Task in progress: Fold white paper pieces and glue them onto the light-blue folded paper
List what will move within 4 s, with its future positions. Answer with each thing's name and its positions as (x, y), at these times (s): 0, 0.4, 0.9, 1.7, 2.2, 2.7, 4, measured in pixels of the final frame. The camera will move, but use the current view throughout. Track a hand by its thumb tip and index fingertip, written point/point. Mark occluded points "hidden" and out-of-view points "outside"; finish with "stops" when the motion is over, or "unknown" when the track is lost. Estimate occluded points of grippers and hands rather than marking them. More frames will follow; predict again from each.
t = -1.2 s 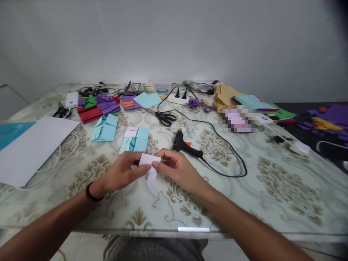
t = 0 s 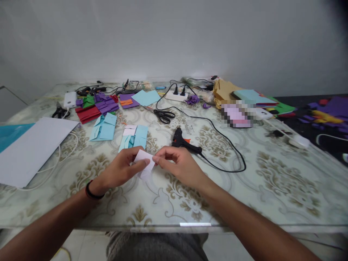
white folded paper piece: (145, 163) (144, 162) (145, 162) (147, 159) (150, 149) (152, 146) (155, 143)
left hand: (150, 160)/(144, 165) (149, 158)/(143, 164) (150, 158)/(142, 164) (143, 148)/(145, 145) (134, 139)/(135, 141) (136, 141)/(136, 142) (130, 141)/(135, 149)
right hand: (153, 157)/(155, 164) (155, 156)/(155, 161) (154, 158)/(156, 164) (154, 159)/(161, 166) (158, 150)/(162, 158) (161, 146)/(165, 156) (163, 142)/(168, 153)

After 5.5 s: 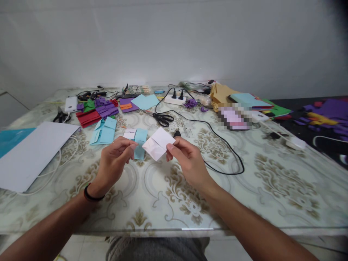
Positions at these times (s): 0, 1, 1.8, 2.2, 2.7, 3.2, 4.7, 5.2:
white folded paper piece: (158, 144) (157, 146) (155, 152) (154, 153) (156, 149) (158, 147) (152, 155) (151, 164)
left hand: (135, 146)/(137, 148) (137, 147)/(139, 150) (132, 143)/(134, 147) (132, 142)/(133, 147) (134, 144)/(139, 144) (137, 149)/(136, 146) (139, 153)/(146, 158) (152, 168)/(150, 174)
right hand: (167, 144)/(170, 154) (168, 145)/(171, 155) (163, 148)/(168, 159) (162, 149)/(167, 160) (165, 146)/(170, 157) (166, 144)/(171, 155) (161, 154)/(167, 164) (152, 166)/(158, 170)

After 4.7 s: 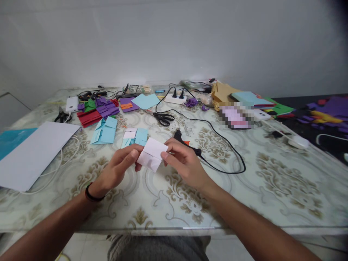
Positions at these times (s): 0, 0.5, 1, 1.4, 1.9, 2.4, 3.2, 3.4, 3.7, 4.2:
white folded paper piece: (152, 154) (151, 163) (151, 160) (153, 158) (154, 155) (148, 164) (147, 163) (149, 165) (149, 168) (151, 165)
left hand: (139, 152)/(146, 158) (152, 167)/(150, 173) (151, 161)/(147, 169) (130, 145)/(133, 152) (133, 141)/(139, 156) (150, 165)/(147, 170) (149, 165)/(146, 170) (152, 169)/(150, 173) (153, 171)/(146, 177) (151, 167)/(144, 174)
right hand: (162, 153)/(168, 163) (152, 165)/(158, 169) (155, 158)/(165, 167) (158, 155)/(167, 164) (159, 154)/(164, 162) (154, 161)/(161, 167) (154, 159)/(164, 169) (152, 165)/(166, 172) (149, 170)/(156, 174) (151, 167)/(153, 170)

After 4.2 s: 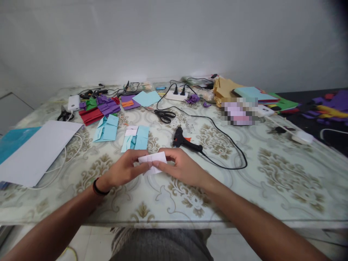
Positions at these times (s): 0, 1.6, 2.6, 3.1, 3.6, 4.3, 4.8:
white folded paper piece: (152, 161) (152, 161) (154, 160) (153, 164) (149, 168) (150, 162) (151, 159)
left hand: (153, 163)/(146, 170) (150, 155)/(146, 162) (153, 161)/(153, 168) (155, 170)/(158, 167) (151, 165)/(149, 173) (152, 159)/(148, 167) (150, 157)/(153, 143)
right hand: (153, 163)/(154, 167) (150, 162)/(155, 166) (154, 157)/(170, 166) (154, 160)/(170, 167) (150, 162)/(162, 169) (156, 157)/(164, 168) (156, 154)/(163, 166)

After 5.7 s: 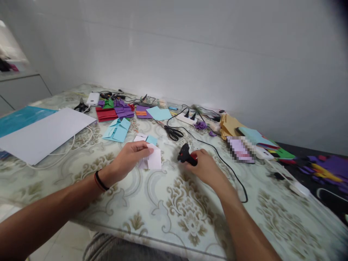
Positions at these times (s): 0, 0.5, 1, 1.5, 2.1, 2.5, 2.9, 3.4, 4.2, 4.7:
white folded paper piece: (152, 157) (154, 169) (157, 180) (158, 180) (152, 161) (152, 165) (153, 165) (153, 166) (153, 162) (152, 160)
black hot glue gun: (186, 155) (196, 152) (182, 162) (184, 160) (187, 165) (183, 170) stops
left hand: (155, 150)/(153, 154) (158, 160)/(155, 166) (165, 169)/(160, 177) (163, 170)/(160, 176) (154, 151)/(152, 157) (155, 153)/(154, 159) (155, 153)/(154, 159) (155, 153)/(154, 160) (154, 152)/(153, 157) (153, 150)/(152, 154)
right hand: (188, 163)/(189, 158) (177, 158)/(177, 162) (164, 171)/(170, 166) (166, 166)/(172, 164) (172, 164)/(176, 170) (172, 169)/(179, 177) stops

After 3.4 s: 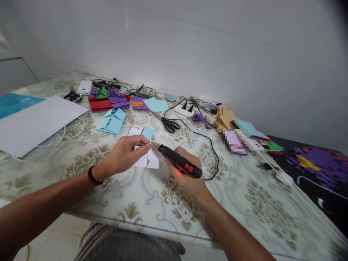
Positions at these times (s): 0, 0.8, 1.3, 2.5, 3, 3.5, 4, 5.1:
white folded paper piece: (148, 157) (148, 154) (148, 151) (146, 150) (147, 151) (148, 151) (147, 152) (145, 147)
left hand: (151, 145)/(150, 151) (149, 143)/(149, 149) (149, 142)/(147, 146) (147, 140)/(149, 145) (147, 142)/(149, 147) (147, 142)/(149, 147) (147, 142)/(149, 147) (144, 137)/(145, 142)
right hand: (167, 160)/(176, 169) (169, 158)/(178, 167) (169, 158)/(177, 167) (167, 157)/(174, 166) (168, 157)/(177, 168) (167, 159)/(174, 168) (165, 160)/(174, 168) (167, 156)/(173, 163)

